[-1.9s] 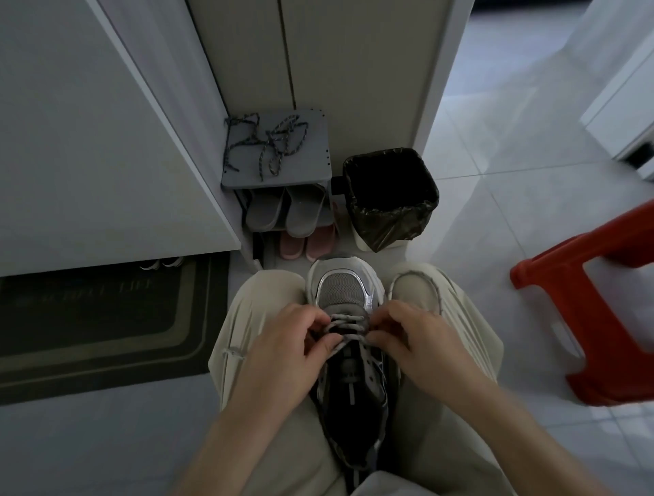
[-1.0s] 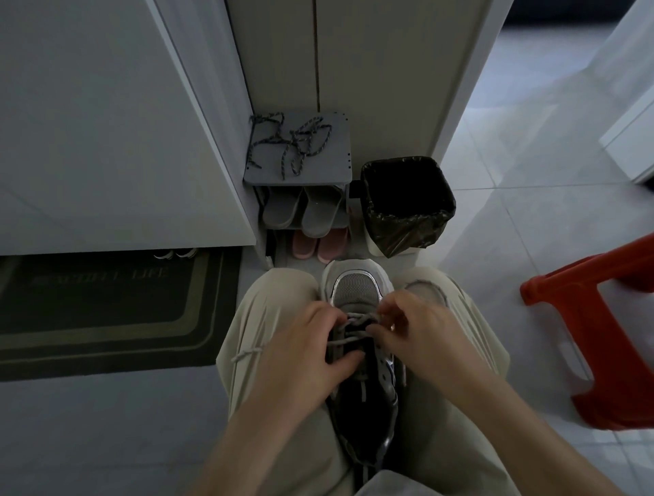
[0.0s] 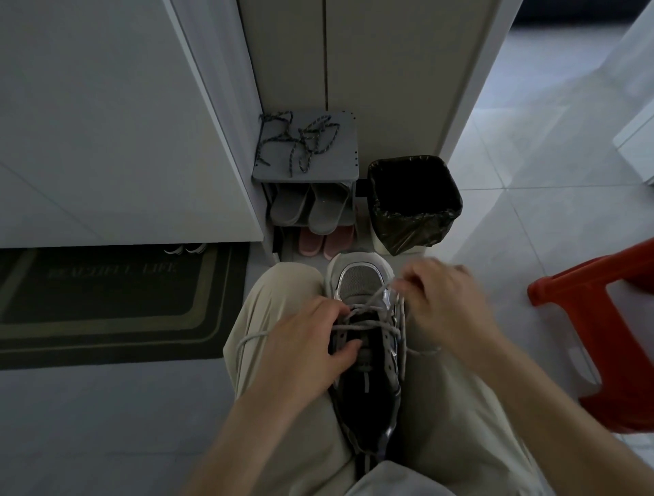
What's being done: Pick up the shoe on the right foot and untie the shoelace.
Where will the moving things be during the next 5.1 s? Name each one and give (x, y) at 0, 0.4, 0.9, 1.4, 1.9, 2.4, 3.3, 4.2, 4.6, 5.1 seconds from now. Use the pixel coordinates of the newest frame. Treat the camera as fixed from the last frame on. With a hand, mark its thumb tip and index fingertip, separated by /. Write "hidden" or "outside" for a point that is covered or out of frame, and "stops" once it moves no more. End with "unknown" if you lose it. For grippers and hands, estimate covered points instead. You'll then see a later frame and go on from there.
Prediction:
light grey shoelace: (370, 312) (361, 316) (374, 311) (392, 305) (374, 312) (379, 311) (384, 308) (375, 311) (369, 314) (364, 315)
left hand: (361, 339)/(352, 309) (357, 340)/(348, 312) (358, 341)/(350, 310) (358, 341)/(350, 310) (356, 341)/(351, 312) (358, 340)/(351, 315) (357, 337)/(352, 309) (351, 325)/(350, 321) (345, 315)/(346, 315) (345, 315)/(346, 320)
right hand: (389, 278)/(401, 287) (371, 317)/(399, 329) (395, 280)/(410, 297) (450, 239)/(450, 265) (376, 316)/(392, 328) (385, 325)/(391, 327) (413, 290)/(414, 305) (399, 350)/(396, 342) (389, 338)/(385, 331) (387, 346)/(386, 332)

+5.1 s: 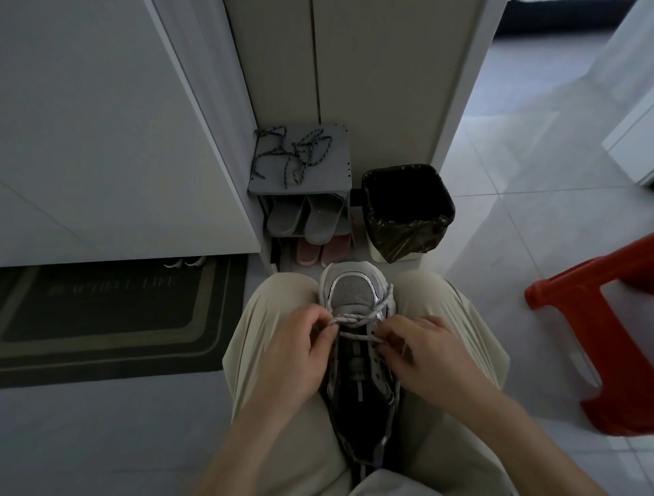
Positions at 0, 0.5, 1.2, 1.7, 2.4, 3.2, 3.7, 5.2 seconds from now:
light grey shoelace: (357, 321) (352, 320) (339, 319) (343, 321) (338, 318) (325, 318) (326, 318) (348, 317)
left hand: (337, 321)/(338, 327) (339, 320)/(328, 319) (290, 286)/(290, 292) (322, 340)/(332, 331) (307, 341)/(320, 330) (254, 314)/(261, 313) (297, 325)/(302, 330) (350, 340)/(333, 302)
right hand: (381, 351)/(379, 337) (386, 353)/(388, 345) (386, 354)/(380, 338) (372, 344)/(378, 342) (372, 343)/(371, 335) (363, 339)/(364, 338) (355, 340)/(355, 345) (370, 306)/(379, 312)

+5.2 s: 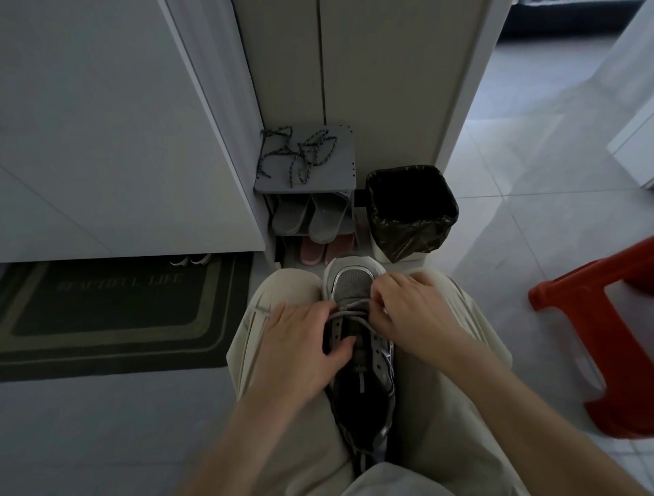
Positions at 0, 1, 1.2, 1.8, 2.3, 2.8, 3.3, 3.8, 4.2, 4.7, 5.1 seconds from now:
light grey shoelace: (352, 311) (351, 305) (354, 309) (361, 305) (375, 298) (366, 301) (363, 305) (377, 305) (362, 308) (382, 300) (372, 302)
right hand: (373, 300)/(382, 306) (355, 273)/(364, 274) (365, 311)/(374, 301) (370, 309)/(384, 309) (425, 239)/(426, 247) (384, 288)/(389, 296) (372, 313)/(380, 315) (408, 273)/(410, 294) (379, 318)/(382, 310) (415, 270)/(430, 275) (374, 310)/(379, 314)

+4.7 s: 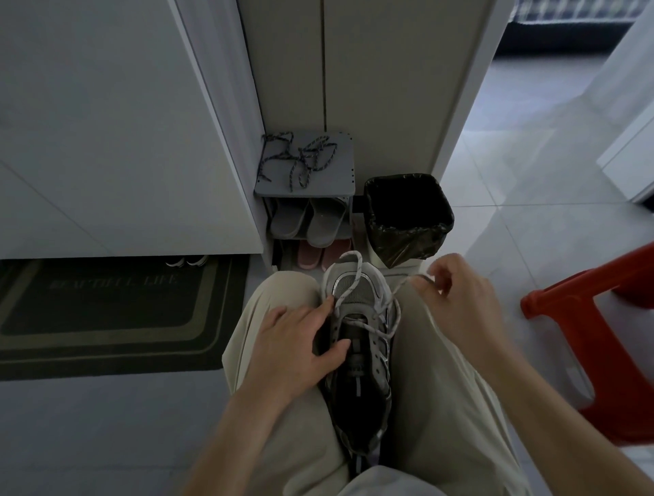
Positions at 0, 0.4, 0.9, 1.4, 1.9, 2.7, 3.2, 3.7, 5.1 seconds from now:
light grey shoelace: (380, 303) (371, 305) (379, 299) (364, 297) (329, 276) (321, 267) (336, 286) (316, 301) (323, 266)
left hand: (347, 339)/(333, 291) (346, 339)/(333, 292) (351, 337)/(337, 295) (335, 298)/(334, 301) (325, 280)/(328, 281) (307, 259)/(313, 262) (332, 299)/(347, 299) (279, 264)/(290, 260) (305, 266)/(311, 268)
right hand: (413, 275)/(427, 280) (373, 313)/(378, 316) (403, 280)/(402, 293) (368, 329)/(372, 325) (329, 292)/(330, 299) (324, 297)/(332, 298) (325, 263)/(325, 270) (369, 270)/(373, 265) (346, 261)/(348, 265)

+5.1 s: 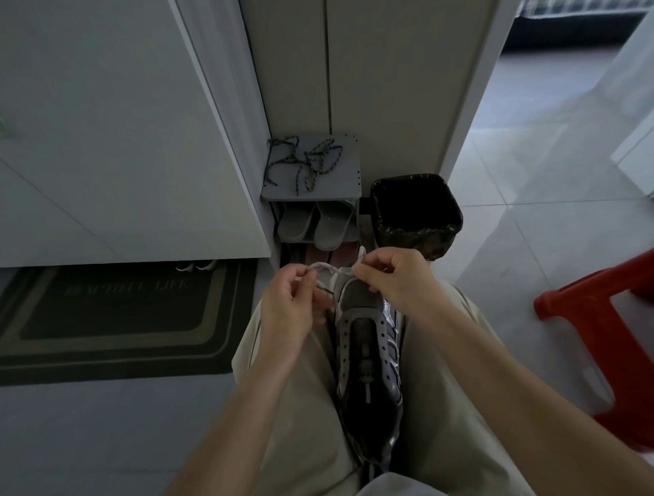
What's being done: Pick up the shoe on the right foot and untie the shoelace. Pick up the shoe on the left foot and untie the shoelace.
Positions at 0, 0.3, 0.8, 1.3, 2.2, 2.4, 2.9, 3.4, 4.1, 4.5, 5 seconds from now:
grey and silver sneaker: (367, 366) (367, 366) (367, 366) (367, 366) (367, 366) (367, 366) (367, 366) (367, 366) (367, 359) (390, 356) (385, 361)
grey and silver sneaker: hidden hidden hidden hidden hidden hidden (333, 346) (333, 346) (333, 346) (333, 346) (336, 375)
light grey shoelace: (329, 271) (342, 264) (321, 207) (372, 175) (364, 125) (333, 125) (422, 133) (400, 222) stops
light grey shoelace: hidden hidden hidden hidden hidden hidden hidden hidden hidden (341, 326) (338, 344)
left hand: (312, 271)/(318, 273) (320, 273)/(325, 272) (208, 200)/(212, 198) (390, 178)/(376, 169) (370, 81)/(367, 86) (333, 90)/(329, 97) (414, 132)/(410, 133) (378, 204)/(376, 202) (352, 346)/(344, 359) (376, 332)/(373, 344) (333, 360)/(329, 368)
right hand: (352, 265)/(354, 270) (354, 253)/(356, 247) (441, 218)/(439, 223) (371, 113)/(370, 110) (353, 184)/(355, 177) (387, 205)/(388, 211) (430, 121)/(427, 121) (410, 218)/(407, 216) (390, 379)/(387, 331) (412, 340)/(412, 343) (402, 350)/(397, 346)

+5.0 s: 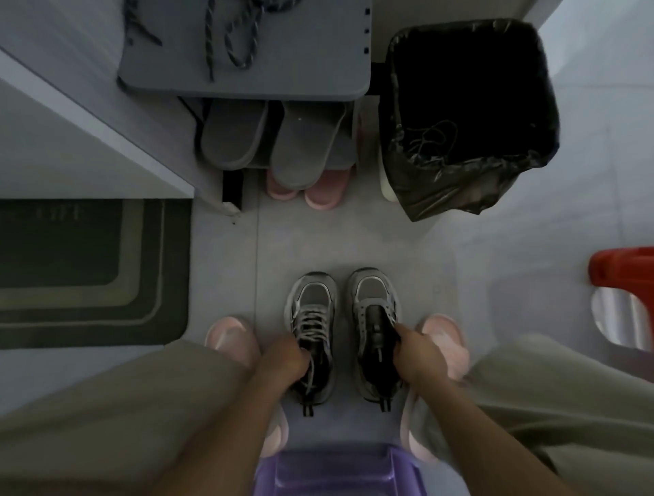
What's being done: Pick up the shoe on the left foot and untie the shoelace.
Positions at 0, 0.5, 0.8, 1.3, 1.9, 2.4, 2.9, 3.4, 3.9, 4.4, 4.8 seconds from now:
grey and silver sneaker: (375, 335) (382, 373) hidden hidden hidden hidden hidden hidden hidden hidden hidden
grey and silver sneaker: (312, 339) (322, 329) (354, 425) outside outside outside outside outside outside outside outside
light grey shoelace: (312, 325) (317, 324) outside outside outside hidden hidden hidden hidden hidden hidden
left hand: (305, 348)/(299, 350) (297, 346)/(297, 339) outside outside outside outside outside outside unknown
right hand: (401, 341)/(394, 328) (340, 369)/(356, 345) outside outside outside outside unknown

